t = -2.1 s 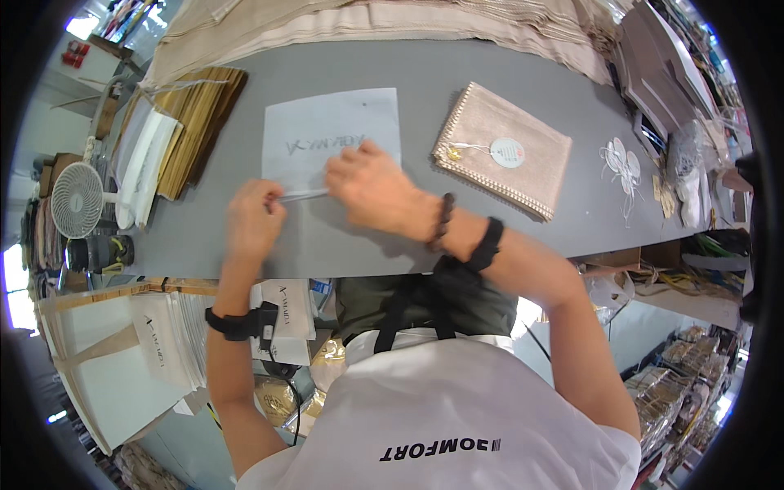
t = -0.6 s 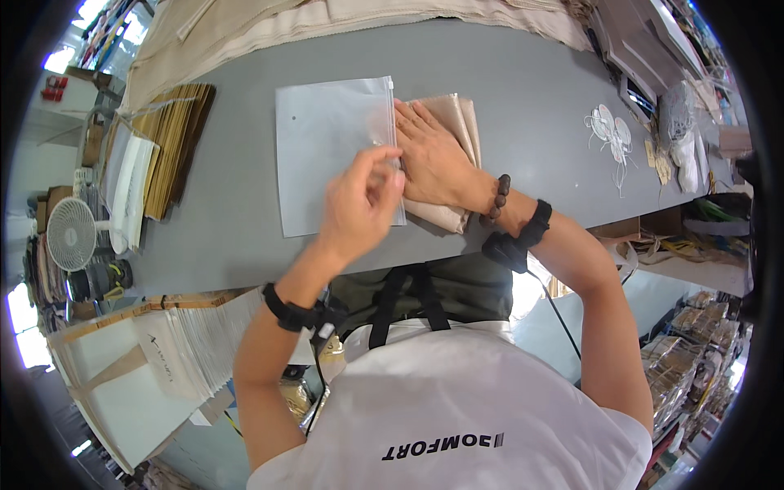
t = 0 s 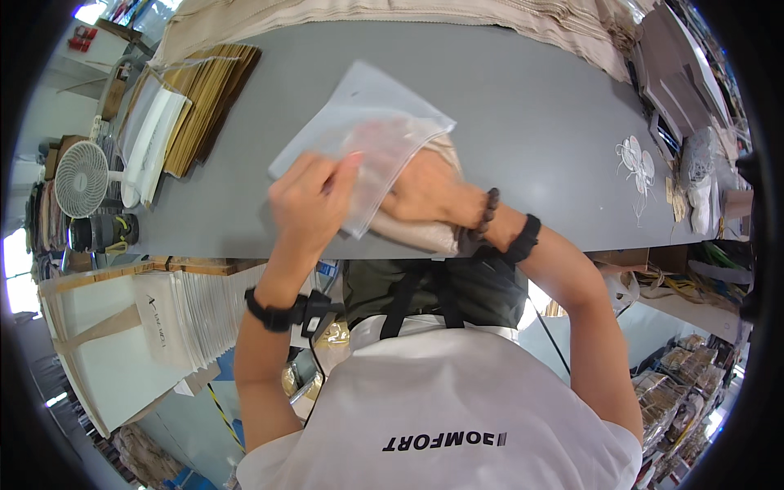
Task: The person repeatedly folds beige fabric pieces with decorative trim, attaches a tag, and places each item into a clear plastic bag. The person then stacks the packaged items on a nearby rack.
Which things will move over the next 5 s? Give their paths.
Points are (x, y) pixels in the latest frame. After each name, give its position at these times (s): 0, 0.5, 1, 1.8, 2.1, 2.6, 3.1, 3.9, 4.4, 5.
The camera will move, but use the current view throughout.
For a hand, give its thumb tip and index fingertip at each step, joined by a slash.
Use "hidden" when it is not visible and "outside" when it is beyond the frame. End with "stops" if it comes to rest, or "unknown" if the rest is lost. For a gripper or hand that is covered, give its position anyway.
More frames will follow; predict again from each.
frosted plastic zip bag with logo: (361, 145) (353, 133) (352, 144) (373, 161) (357, 167) (359, 179) (361, 183) (295, 342) (297, 286) (291, 291)
folded beige scarf with round tag: (407, 184) (363, 151) (342, 148) (363, 164) (350, 171) (357, 183) (357, 189) (292, 343) (295, 286) hidden
left hand: (360, 165)/(351, 168) (359, 202)/(358, 224) (358, 228)/(360, 244) (366, 185)/(350, 166) (369, 189)/(348, 137) (391, 104)/(391, 94) (396, 106)/(389, 103) (292, 343)/(291, 339) (297, 291)/(291, 285) (199, 191)/(202, 180)
right hand: (371, 193)/(363, 168) (330, 154)/(326, 111) (341, 181)/(341, 120) (388, 177)/(378, 122) (376, 182)/(364, 119) (408, 108)/(414, 121) (407, 251)/(417, 264) (415, 319)/(408, 302) (447, 272)/(440, 262) outside

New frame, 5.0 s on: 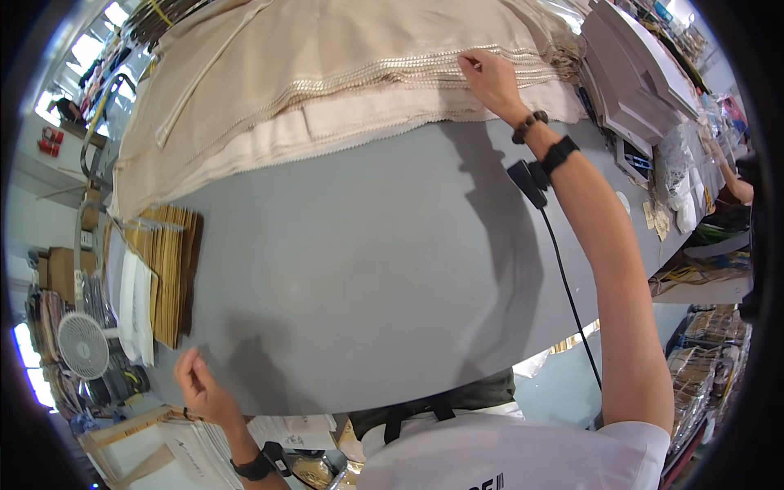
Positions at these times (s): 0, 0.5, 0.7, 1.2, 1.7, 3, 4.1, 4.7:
beige satin scarf with trim: (355, 43) (361, 39) (354, 32) (383, 18) (389, 15) (362, 70) (371, 131) (368, 149)
left hand: (193, 362)/(192, 351) (324, 162)/(335, 151) (395, 86)/(398, 78) (364, 41)/(359, 46) (375, 49)/(364, 54) (183, 135)/(183, 137) (344, 192)/(337, 182) (358, 221)/(354, 214)
right hand: (462, 62)/(461, 59) (452, 37)/(454, 38) (451, 21)/(453, 22) (414, 55)/(422, 28) (422, 51)/(412, 32) (697, 176)/(694, 165) (381, 227)/(370, 217) (407, 227)/(389, 194)

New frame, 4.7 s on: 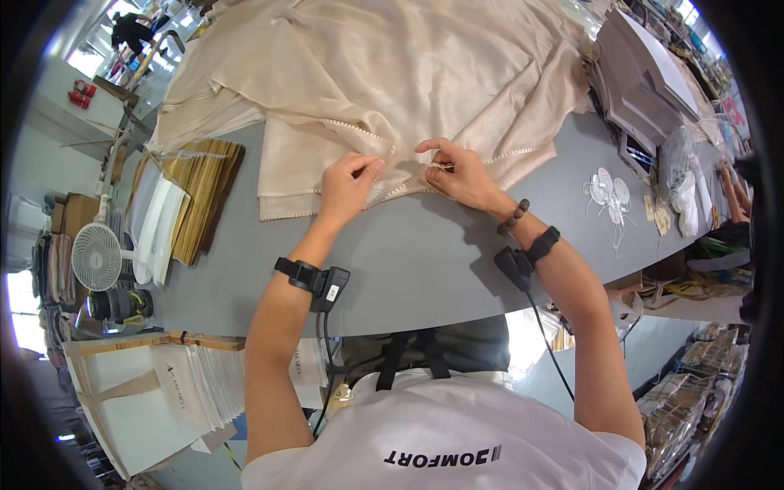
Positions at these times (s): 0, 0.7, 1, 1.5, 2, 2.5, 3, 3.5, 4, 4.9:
beige satin scarf with trim: (398, 110) (414, 98) (451, 68) (490, 175) (373, 153) (403, 289) (393, 228) (383, 125) (392, 231) (406, 234)
left hand: (383, 166)/(380, 162) (322, 174)/(317, 169) (332, 195)/(335, 192) (99, 217)/(93, 195) unknown

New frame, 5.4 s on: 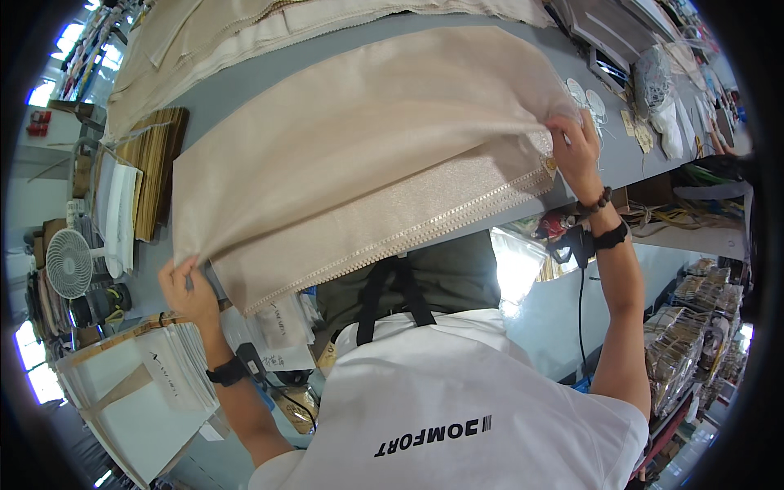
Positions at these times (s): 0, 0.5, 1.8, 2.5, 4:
beige satin scarf with trim: (368, 159) (373, 172) (393, 190) (430, 173) (372, 192)
left hand: (189, 269)/(190, 255) (181, 219)/(178, 211) (226, 228)/(214, 218) (442, 184)/(433, 142) (335, 215)/(337, 174)
right hand: (552, 128)/(545, 121) (539, 82)/(529, 71) (534, 160)/(560, 148) (514, 130)/(506, 108) (399, 190)/(388, 154)

